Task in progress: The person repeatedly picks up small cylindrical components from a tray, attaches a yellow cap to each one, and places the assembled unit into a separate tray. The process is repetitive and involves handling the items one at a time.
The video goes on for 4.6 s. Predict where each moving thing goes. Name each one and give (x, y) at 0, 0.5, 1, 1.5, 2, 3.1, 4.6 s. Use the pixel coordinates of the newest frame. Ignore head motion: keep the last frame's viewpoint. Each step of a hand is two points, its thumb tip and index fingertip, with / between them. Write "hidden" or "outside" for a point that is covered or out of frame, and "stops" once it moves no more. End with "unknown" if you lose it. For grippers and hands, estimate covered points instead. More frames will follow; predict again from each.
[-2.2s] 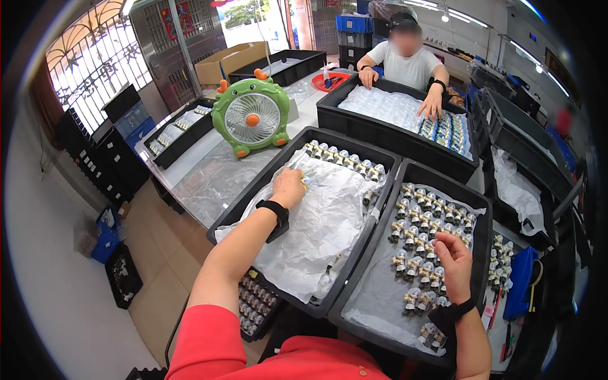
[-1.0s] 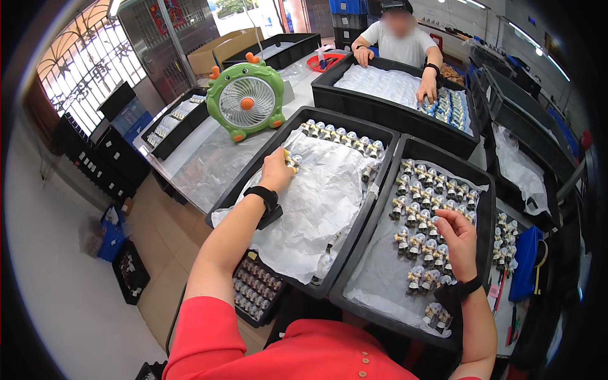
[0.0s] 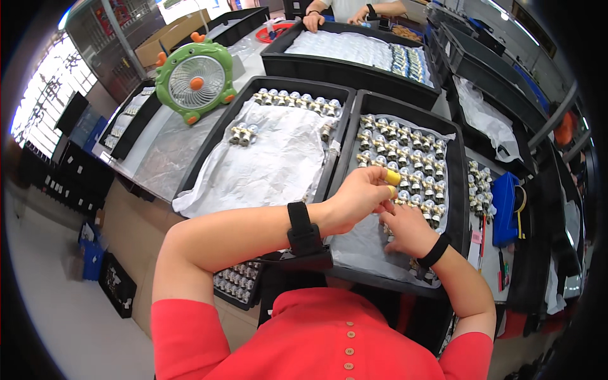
small white-haired figurine: (391, 224) (390, 220) (391, 209) stops
white tissue liner sheet: (261, 166) (261, 166) (252, 163) (247, 164) (245, 161) (246, 173) (253, 159)
left hand: (397, 192)/(399, 182) (391, 181)/(397, 176) (307, 188)/(313, 161) (286, 192)/(307, 162) (267, 173)/(293, 153) (289, 226)/(306, 200) (276, 188)/(292, 169)
right hand: (391, 248)/(384, 221) (388, 238)/(384, 208) (391, 228)/(387, 200) (393, 227)/(388, 201) (394, 226)/(389, 200) (394, 224)/(389, 197) (391, 229)/(387, 202)

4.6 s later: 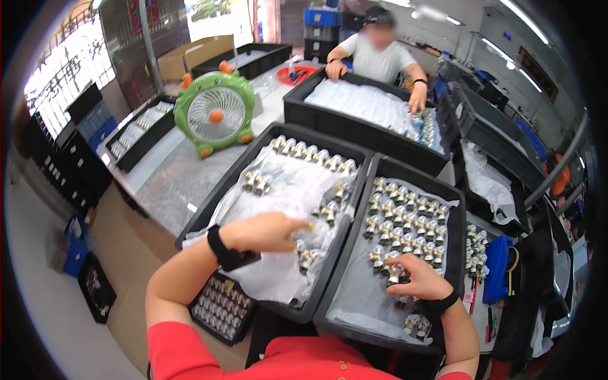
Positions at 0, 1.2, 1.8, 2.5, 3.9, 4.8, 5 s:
small white-haired figurine: (395, 273) (397, 253) (396, 251) (397, 252) (395, 253) (391, 250) (394, 248)
left hand: (288, 244)/(305, 226) (388, 243)/(389, 235) (391, 250)/(400, 234) (391, 257)/(400, 236) (390, 262)/(394, 237) (394, 257)/(395, 235) (393, 250)/(396, 233)
right hand: (392, 291)/(390, 265) (387, 274)/(400, 230) (398, 263)/(414, 226) (405, 255)/(405, 237) (399, 253)/(399, 238) (397, 258)/(405, 237) (399, 259)/(413, 233)

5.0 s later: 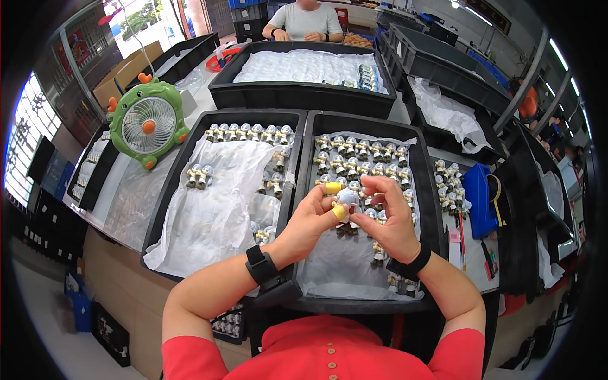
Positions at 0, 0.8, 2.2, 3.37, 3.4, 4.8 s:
small white-haired figurine: (347, 205) (350, 213) (347, 210) (353, 204) (352, 204) (219, 173)
left hand: (346, 207)/(347, 188) (339, 201)/(359, 199) (337, 199)/(356, 192) (346, 220)/(347, 186) (348, 221)/(348, 186) (220, 174)/(213, 167)
right hand: (356, 216)/(363, 184) (353, 222)/(356, 196) (363, 208)/(354, 189) (366, 204)/(360, 183) (366, 204)/(360, 184) (365, 208)/(359, 190)

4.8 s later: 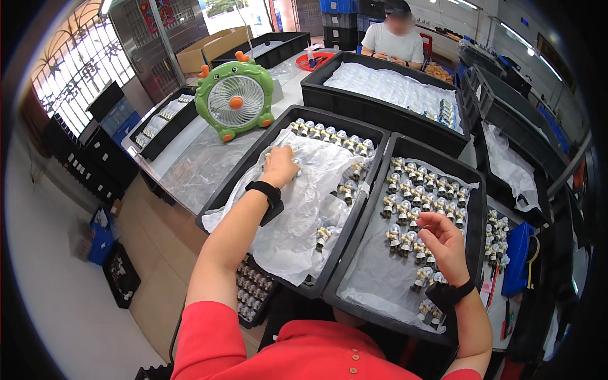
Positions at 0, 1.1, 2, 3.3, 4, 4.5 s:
left hand: (295, 166)/(290, 157) (411, 241)/(425, 228) (402, 221)/(406, 211) (406, 230)/(413, 229) (406, 232)/(411, 231) (405, 235)/(409, 232)
right hand: (422, 233)/(421, 216) (401, 258)/(406, 230) (402, 251)/(413, 210) (396, 258)/(411, 210) (396, 258)/(410, 210) unknown

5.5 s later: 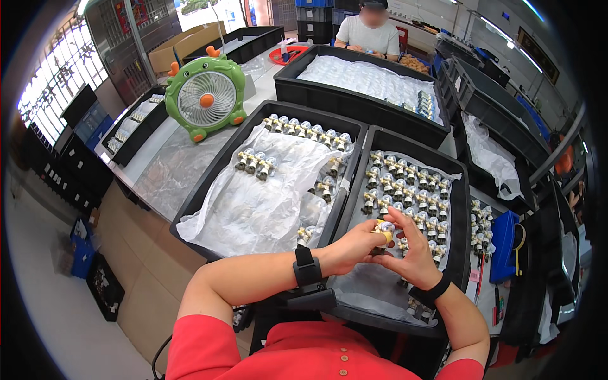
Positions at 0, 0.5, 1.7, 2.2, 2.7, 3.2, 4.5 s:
small white-haired figurine: (383, 235) (381, 234) (386, 239) (390, 235) (394, 220) (402, 221) (417, 204)
left hand: (389, 235)/(394, 229) (388, 235)/(390, 233) (396, 238)/(391, 228) (397, 239)/(398, 235) (397, 226)/(400, 218) (404, 225)/(408, 219) (270, 264)/(279, 248)
right hand: (379, 258)/(391, 208) outside (404, 256)/(397, 244) (401, 233)/(402, 209) (388, 243)/(389, 208) (382, 247)/(402, 199) (408, 219)/(414, 188)

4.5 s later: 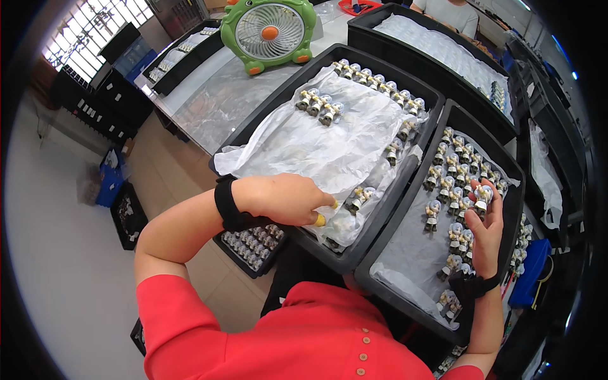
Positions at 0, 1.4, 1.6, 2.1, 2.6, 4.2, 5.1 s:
white tissue liner sheet: (315, 152) (317, 151) (318, 150) (315, 140) (316, 137) (304, 127) (308, 128)
left hand: (318, 221)/(330, 204) (313, 223)/(318, 205) (334, 222)/(353, 202) (329, 200)/(324, 185) (325, 196)/(319, 178) (352, 166)/(357, 136) (362, 170)/(369, 143)

